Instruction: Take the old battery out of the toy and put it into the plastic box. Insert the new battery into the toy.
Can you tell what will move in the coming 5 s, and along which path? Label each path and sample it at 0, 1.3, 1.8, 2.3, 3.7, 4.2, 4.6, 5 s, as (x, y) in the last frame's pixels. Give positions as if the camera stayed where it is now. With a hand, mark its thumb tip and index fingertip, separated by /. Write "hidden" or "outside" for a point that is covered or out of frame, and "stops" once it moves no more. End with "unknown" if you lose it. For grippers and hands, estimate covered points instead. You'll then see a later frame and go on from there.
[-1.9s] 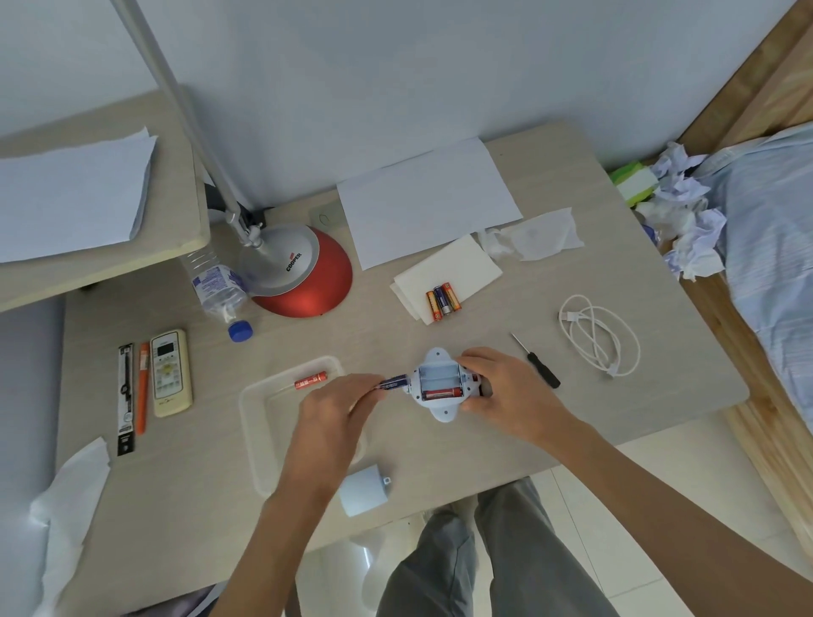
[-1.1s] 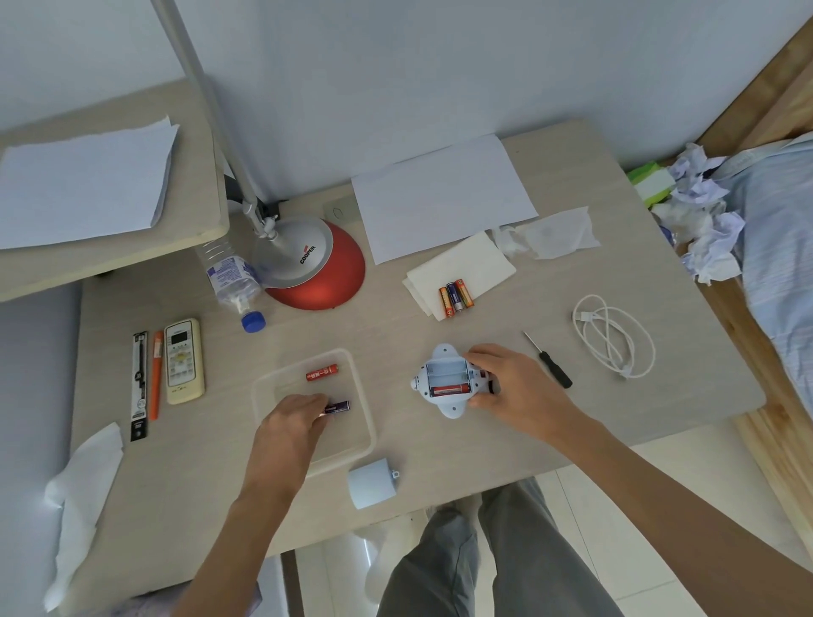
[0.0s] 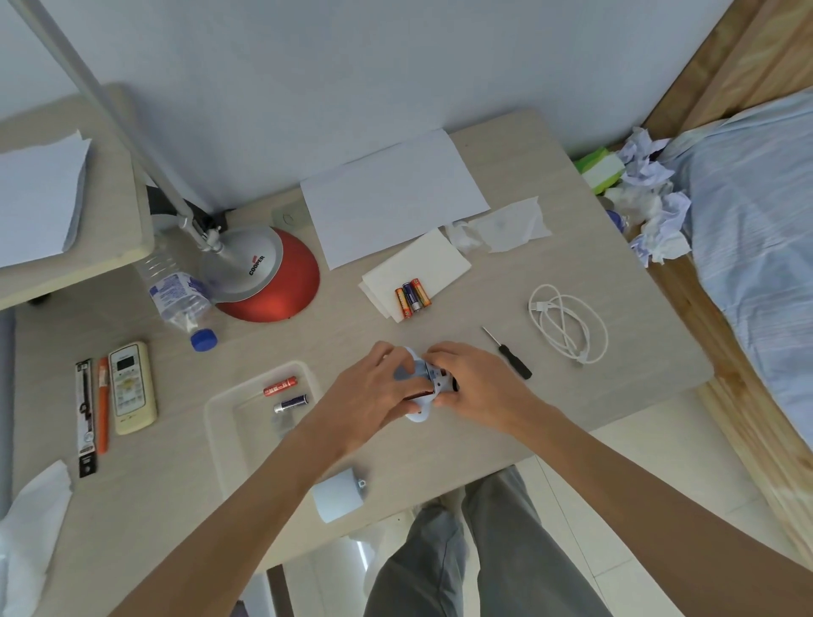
pale blue animal toy: (423, 385) (424, 387) (422, 385) (417, 389) (407, 392) stops
orange and gold battery: (403, 303) (403, 303) (403, 303) (403, 303) (403, 303) (403, 300) (391, 309) (387, 384)
left hand: (417, 404)/(432, 382) (425, 404)/(435, 381) (422, 399)/(420, 384) (419, 386)/(412, 381) (377, 339)/(367, 314) (411, 318)/(397, 288) (400, 328)/(389, 298) (380, 389)/(394, 380)

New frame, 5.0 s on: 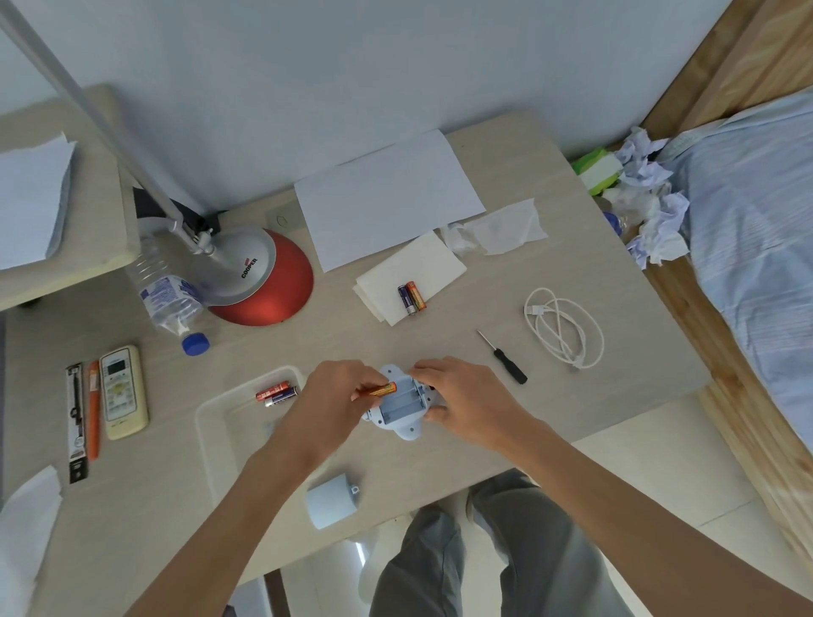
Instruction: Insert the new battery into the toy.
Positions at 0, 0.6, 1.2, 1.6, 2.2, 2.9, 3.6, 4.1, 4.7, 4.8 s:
dark blue battery: (406, 299) (406, 299) (406, 299) (406, 299) (406, 299) (401, 299) (380, 398) (389, 398) (397, 394) (395, 395)
left hand: (373, 394)/(388, 386) (388, 387)/(399, 378) (405, 383)/(413, 373) (401, 387)/(401, 372) (397, 363)/(389, 344) (411, 311)/(397, 288) (378, 400)/(387, 389) (386, 399)/(395, 392) (393, 402)/(391, 392) (392, 403)/(392, 393)

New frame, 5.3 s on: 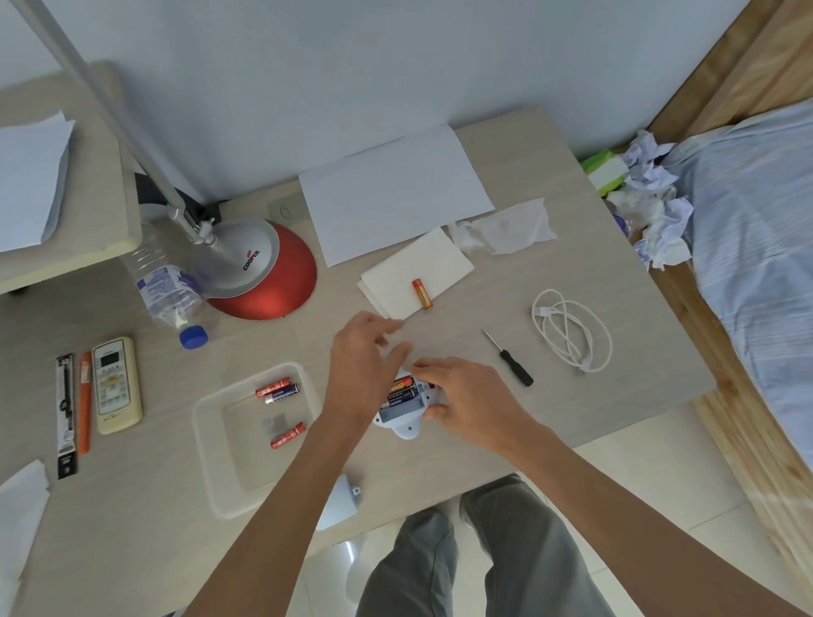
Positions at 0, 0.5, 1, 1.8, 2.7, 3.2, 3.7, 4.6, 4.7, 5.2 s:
orange and gold battery: (422, 294) (423, 285) (379, 363) (390, 403) (387, 386) (384, 396) (401, 400) (400, 405) (402, 407) (404, 416)
left hand: (408, 344)/(403, 323) (422, 290)/(416, 286) (390, 373)/(392, 361) (413, 407)/(417, 398) (397, 384)/(401, 381) (395, 404)/(400, 391) (408, 401)/(416, 392) (405, 407)/(410, 404) (405, 409)/(409, 407) (388, 418)/(397, 426)
right hand: (422, 405)/(409, 365) (422, 405)/(412, 369) (424, 402)/(410, 368) (422, 406)/(413, 376) (424, 407)/(412, 374) (420, 410)/(411, 375) (423, 409)/(411, 379) (422, 413)/(410, 383) (421, 415)/(409, 382) (424, 414)/(406, 387)

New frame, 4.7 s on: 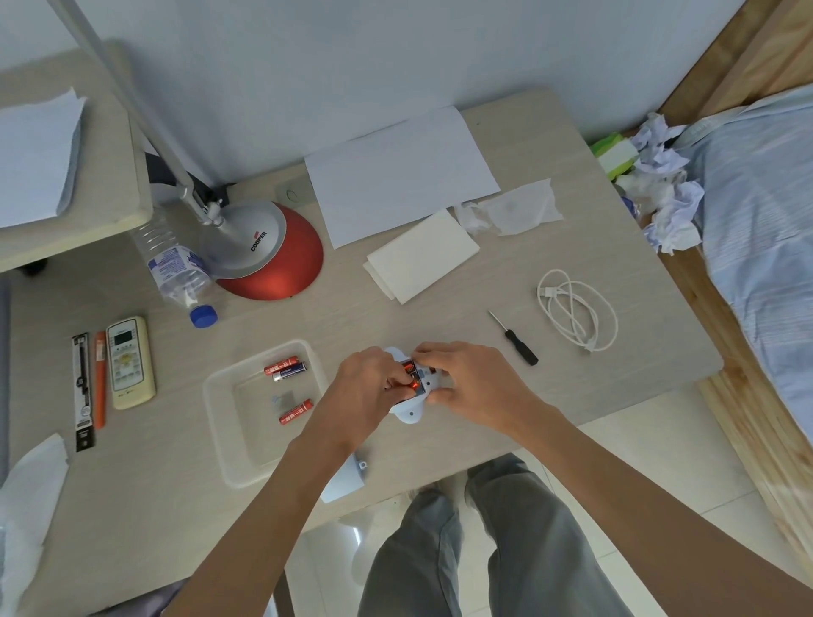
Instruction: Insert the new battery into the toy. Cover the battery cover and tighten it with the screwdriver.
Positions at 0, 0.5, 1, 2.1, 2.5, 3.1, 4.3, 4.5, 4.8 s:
pale blue battery cover: (344, 481) (344, 481) (344, 481) (345, 480) (348, 476) (412, 368) (398, 380) stops
left hand: (410, 387)/(413, 385) (393, 396)/(401, 403) (409, 387)/(416, 388) (354, 507)/(343, 467) (355, 501)/(341, 457) (417, 385)/(403, 345) (398, 399)/(390, 360) (399, 402)/(386, 360) (405, 396)/(388, 353)
right hand: (425, 393)/(414, 361) (429, 393)/(411, 366) (433, 392)/(417, 373) (430, 393)/(416, 358) (430, 394)/(415, 358) (429, 394)/(430, 381) (427, 400)/(416, 370) stops

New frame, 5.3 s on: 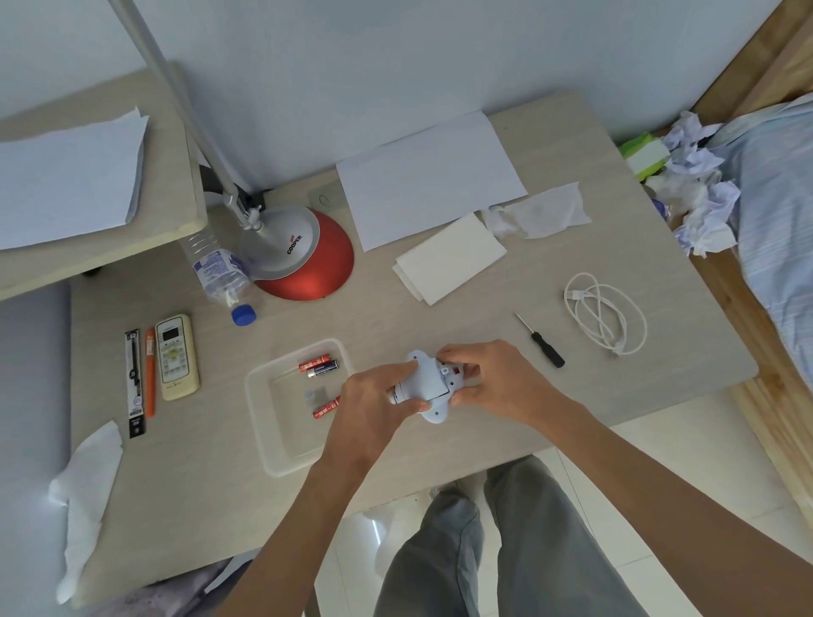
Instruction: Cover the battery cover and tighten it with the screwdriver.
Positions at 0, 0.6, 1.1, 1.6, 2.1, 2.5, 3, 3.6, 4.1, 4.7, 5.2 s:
pale blue animal toy: (429, 385) (429, 388) (433, 385) (445, 386) (443, 381) stops
pale blue battery cover: (426, 380) (426, 383) (430, 381) (441, 385) (439, 377) stops
small black screwdriver: (542, 342) (542, 342) (542, 342) (537, 334) (496, 367) (491, 363) (486, 365) (487, 360) (492, 360) stops
left hand: (426, 402)/(411, 362) (424, 406)/(413, 366) (443, 393)/(431, 361) (454, 397)/(443, 355) (455, 387)/(443, 351) (455, 388)/(443, 352) (459, 388)/(447, 351) (466, 387)/(460, 354) stops
right hand: (452, 401)/(441, 373) (445, 369)/(439, 368) (453, 365)/(451, 365) (544, 339)/(554, 347) (499, 370)/(496, 369) (493, 365)/(490, 365) (486, 357)/(507, 367) (480, 357)/(499, 361) (492, 363)/(495, 360) (493, 360)/(494, 358) (483, 358)/(499, 357)

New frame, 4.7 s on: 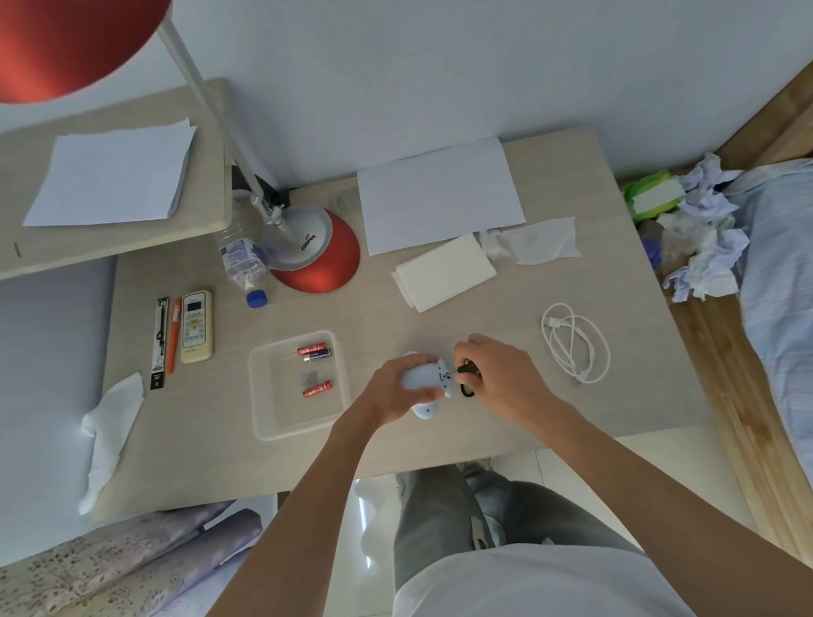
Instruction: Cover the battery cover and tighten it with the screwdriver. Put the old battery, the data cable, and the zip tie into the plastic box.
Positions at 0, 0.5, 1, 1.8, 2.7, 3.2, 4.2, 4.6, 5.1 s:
pale blue animal toy: (426, 380) (425, 380) (425, 380) (425, 381) (432, 335) (432, 333) (417, 324) stops
pale blue battery cover: (422, 377) (421, 376) (421, 376) (421, 377) (428, 331) (427, 331) hidden hidden hidden
small black screwdriver: (465, 369) (465, 367) (465, 367) (467, 376) (512, 347) (511, 349) (514, 355) stops
coiled white data cable: (575, 343) (575, 343) (575, 343) (575, 343) (575, 343) (575, 343) (575, 343) (565, 339) (582, 360)
left hand: (443, 388)/(438, 358) (443, 388)/(439, 358) (444, 387)/(439, 358) (444, 390)/(441, 358) (447, 339)/(443, 312) (448, 340)/(446, 311) (477, 400)/(488, 364) (469, 395)/(478, 385) (460, 391)/(475, 380)
right hand: (464, 370)/(465, 368) (457, 367)/(471, 368) (456, 367)/(472, 368) (469, 378)/(472, 371) (511, 352)/(515, 364) (506, 350)/(511, 361) (543, 364)/(565, 306) (559, 370)/(558, 331) (564, 374)/(578, 336)

